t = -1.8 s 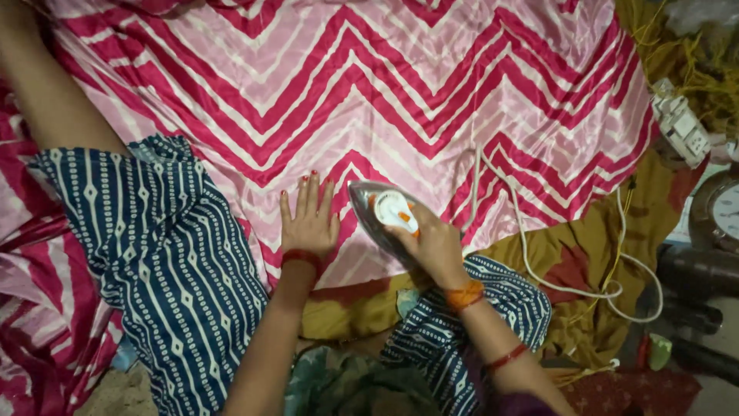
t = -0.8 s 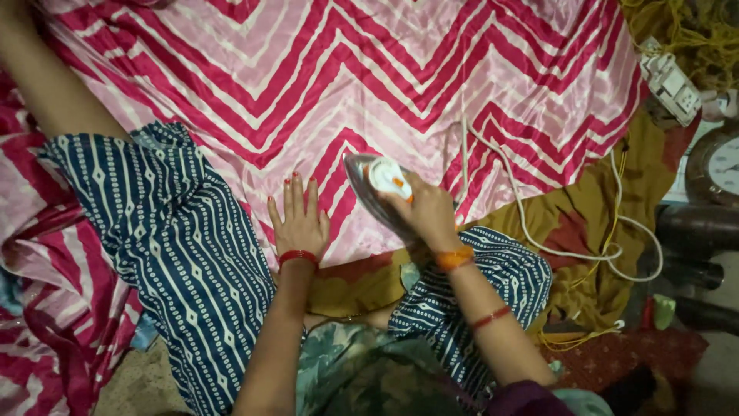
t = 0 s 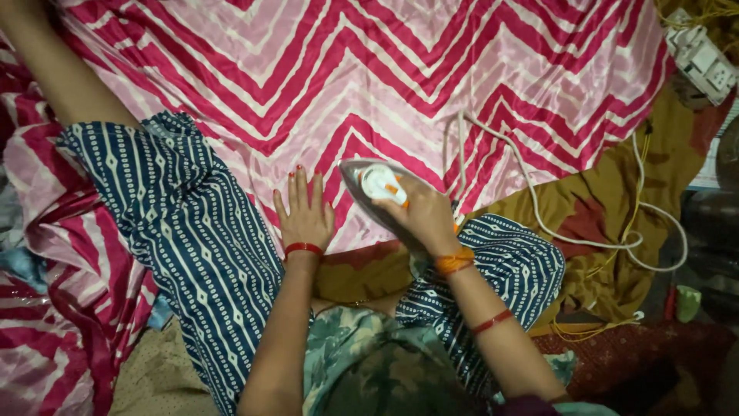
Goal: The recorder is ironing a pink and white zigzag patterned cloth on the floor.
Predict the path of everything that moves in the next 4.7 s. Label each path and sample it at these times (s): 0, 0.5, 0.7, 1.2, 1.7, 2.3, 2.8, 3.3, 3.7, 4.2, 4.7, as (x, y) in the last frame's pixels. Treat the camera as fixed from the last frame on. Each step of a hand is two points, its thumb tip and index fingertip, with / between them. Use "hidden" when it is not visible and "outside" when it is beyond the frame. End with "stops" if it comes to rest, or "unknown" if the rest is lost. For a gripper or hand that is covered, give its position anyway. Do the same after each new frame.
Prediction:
white and orange electric iron: (383, 196) (376, 176) (374, 200) (368, 167) (364, 188) (359, 207) (353, 181) (383, 221) (447, 202) (490, 166) (491, 178)
left hand: (327, 206)/(316, 172) (320, 205)/(310, 172) (324, 207)/(313, 174) (321, 208)/(306, 175) (315, 206)/(295, 176) (316, 211)/(296, 181) (370, 175)/(349, 158) (384, 228)/(380, 181) (453, 212)/(453, 176) (500, 179)/(497, 151) (517, 192)/(499, 177)
right hand: (372, 203)/(391, 179) (369, 169)/(396, 156) (363, 203)/(390, 183) (354, 150)/(383, 146) (353, 183)/(379, 164) (348, 204)/(370, 188) (384, 186)/(385, 176) (401, 331)/(409, 327) (537, 173)/(538, 165) (534, 171)/(540, 152) (536, 164)/(541, 152)

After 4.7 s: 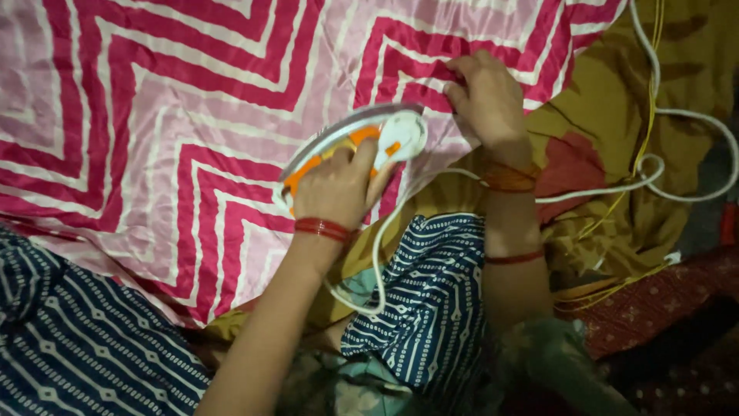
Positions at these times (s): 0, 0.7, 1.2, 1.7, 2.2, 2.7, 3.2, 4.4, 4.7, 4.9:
white and orange electric iron: (352, 156) (367, 156) (373, 145) (379, 141) (378, 148) (379, 120) (379, 148) (333, 136) (321, 137) (316, 89)
pink and white zigzag cloth: (219, 121) (219, 121) (219, 121) (233, 129) (227, 119) (229, 113) (246, 113) (237, 112) stops
left hand: (393, 163)/(366, 148) (397, 171)/(372, 157) (400, 160)/(376, 139) (406, 153)/(386, 127) (399, 172)/(379, 147) (401, 129)/(377, 105) (404, 165)/(383, 142) (347, 143)/(318, 124) (337, 136)/(314, 127) (331, 67)/(304, 61)
right hand: (445, 88)/(451, 65) (442, 86)/(452, 63) (511, 70)/(531, 36) (551, 67)/(564, 59) (536, 71)/(530, 72) (514, 65)/(512, 91) (515, 69)/(516, 104) (403, 86)/(433, 24) (398, 91)/(428, 30) (401, 95)/(432, 33)

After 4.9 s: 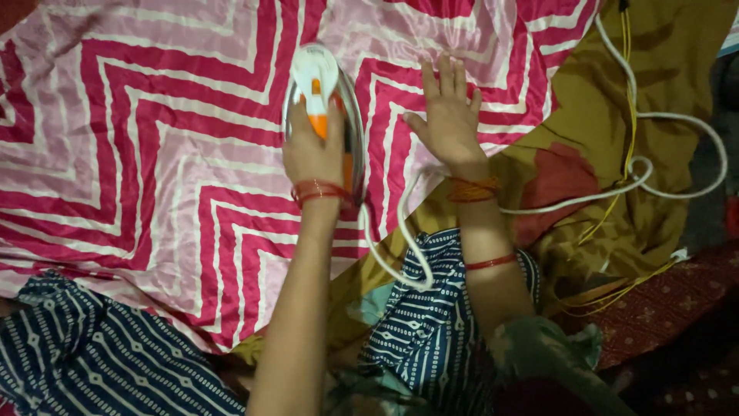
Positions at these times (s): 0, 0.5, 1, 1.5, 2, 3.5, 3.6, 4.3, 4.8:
white and orange electric iron: (321, 121) (319, 163) (324, 83) (326, 167) (302, 77) (336, 137) (344, 142) outside (245, 65)
left hand: (333, 101)/(309, 97) (331, 163)/(304, 154) (334, 70)/(303, 57) (342, 160)/(308, 141) (322, 59)/(289, 49) (276, 116)/(257, 87) (263, 110)/(238, 71) (264, 188)/(232, 157) (270, 207)/(244, 179)
right hand: (404, 115)/(429, 56) (404, 117)/(426, 60) (383, 132)/(390, 80) (382, 133)/(391, 81) (382, 132)/(393, 82) (339, 160)/(350, 86) (353, 167)/(355, 100) outside (229, 59)/(265, 32)

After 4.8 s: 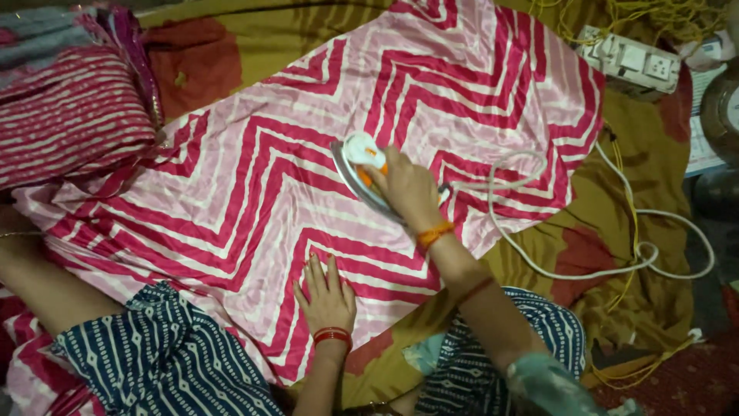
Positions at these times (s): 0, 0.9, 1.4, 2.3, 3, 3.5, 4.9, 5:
white and orange electric iron: (372, 173) (352, 187) (343, 158) (324, 165) (309, 171) (317, 206) (344, 259) (343, 241)
left hand: (345, 282)/(329, 256) (345, 285)/(330, 258) (346, 285)/(332, 257) (349, 287)/(333, 258) (352, 288)/(338, 260) (351, 293)/(337, 265) stops
right hand: (365, 169)/(388, 157) (341, 184)/(368, 173) (332, 142)/(360, 134) (312, 153)/(335, 140) (298, 164)/(326, 151) (307, 202)/(330, 186) (339, 259)/(357, 233) (335, 235)/(358, 218)

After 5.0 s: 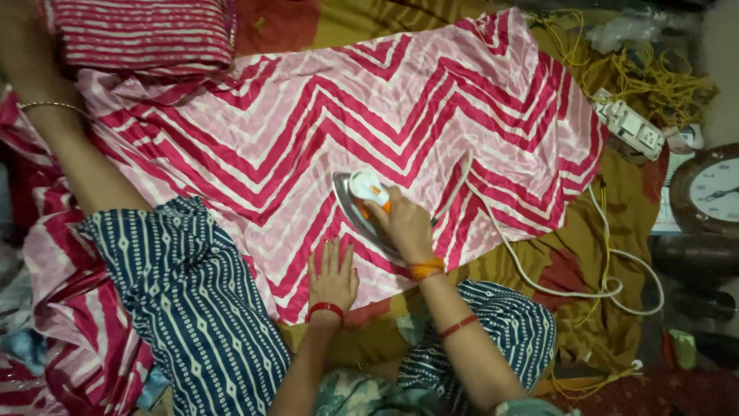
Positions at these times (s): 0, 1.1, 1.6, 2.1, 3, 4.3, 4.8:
white and orange electric iron: (369, 209) (396, 205) (394, 273) (387, 227) (375, 237) (377, 254) (376, 248)
left hand: (353, 269)/(347, 241) (332, 271)/(323, 243) (331, 280)/(320, 252) (330, 287)/(319, 258) (337, 297)/(322, 263) stops
right hand: (366, 200)/(388, 193) (395, 190)/(416, 194) (386, 271)/(395, 257) (381, 215)/(398, 207) (369, 225)/(388, 220) (375, 253)/(390, 239) (372, 239)/(388, 228)

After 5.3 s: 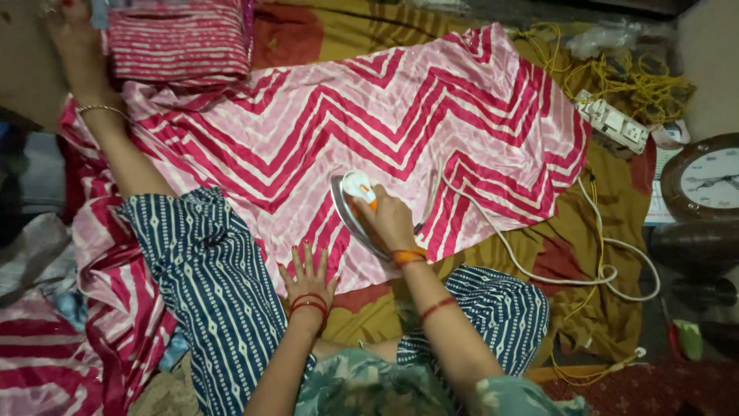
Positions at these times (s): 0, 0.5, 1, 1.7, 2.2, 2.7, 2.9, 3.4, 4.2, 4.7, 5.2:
white and orange electric iron: (363, 209) (361, 251) (354, 214) (335, 212) (340, 248) (326, 234) (333, 263) (350, 233) (369, 212) (370, 195) (387, 209)
left hand: (336, 279)/(324, 249) (326, 284)/(297, 238) (324, 292)/(299, 240) (325, 295)/(301, 244) (325, 294)/(304, 247) (316, 248)/(306, 238) (330, 234)/(304, 231) (342, 210)/(318, 204) (374, 210)/(343, 194) (377, 186)/(350, 165) (390, 208)/(367, 186)
right hand: (356, 199)/(375, 196) (357, 251)/(372, 236) (345, 203)/(366, 200) (325, 203)/(347, 193) (334, 249)/(350, 233) (319, 228)/(327, 212) (333, 275)/(332, 240) (414, 251)/(422, 251) (434, 206)/(445, 183) (434, 209)/(448, 191) (483, 183)/(493, 176)

